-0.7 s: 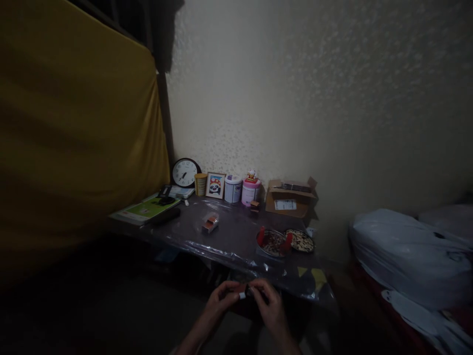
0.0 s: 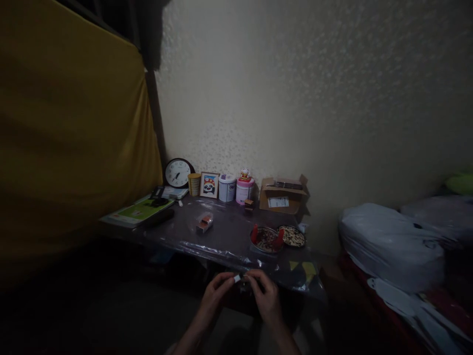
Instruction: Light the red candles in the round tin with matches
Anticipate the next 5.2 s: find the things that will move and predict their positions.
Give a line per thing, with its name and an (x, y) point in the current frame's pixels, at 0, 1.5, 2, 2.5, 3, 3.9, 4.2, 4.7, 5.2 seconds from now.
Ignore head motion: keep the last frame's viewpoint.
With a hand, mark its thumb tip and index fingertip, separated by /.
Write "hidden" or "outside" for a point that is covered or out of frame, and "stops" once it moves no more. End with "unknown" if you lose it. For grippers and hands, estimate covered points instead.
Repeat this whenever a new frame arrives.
small matchbox with white end: (236, 280) (239, 281) (240, 280) (240, 279) (235, 280) (217, 289) stops
wooden matchstick: (245, 276) (247, 279) (262, 267) (250, 274) (264, 265) (267, 251) (266, 247) (266, 242) (262, 234)
left hand: (232, 280)/(235, 278) (235, 283)/(237, 280) (236, 279)/(238, 277) (236, 281)/(238, 277) (232, 281)/(234, 277) (215, 289)/(217, 287) stops
right hand: (251, 276)/(248, 278) (254, 283)/(247, 279) (265, 272)/(259, 272) (259, 280)/(254, 281) (272, 269)/(268, 270) (274, 254)/(271, 256) (273, 250)/(270, 251) (272, 245)/(268, 246) (267, 237)/(265, 237)

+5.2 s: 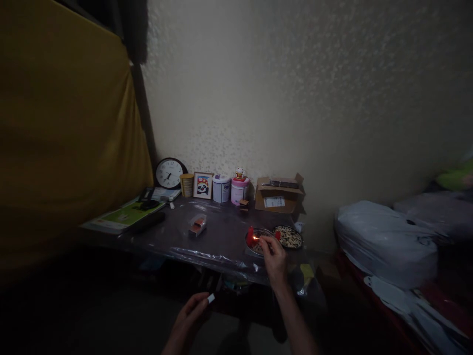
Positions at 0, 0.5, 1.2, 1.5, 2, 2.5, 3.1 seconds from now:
wooden matchstick: (258, 238) (257, 232) (256, 227) stops
right hand: (263, 240)/(260, 240) (261, 235)/(259, 235) (261, 230)/(260, 231) stops

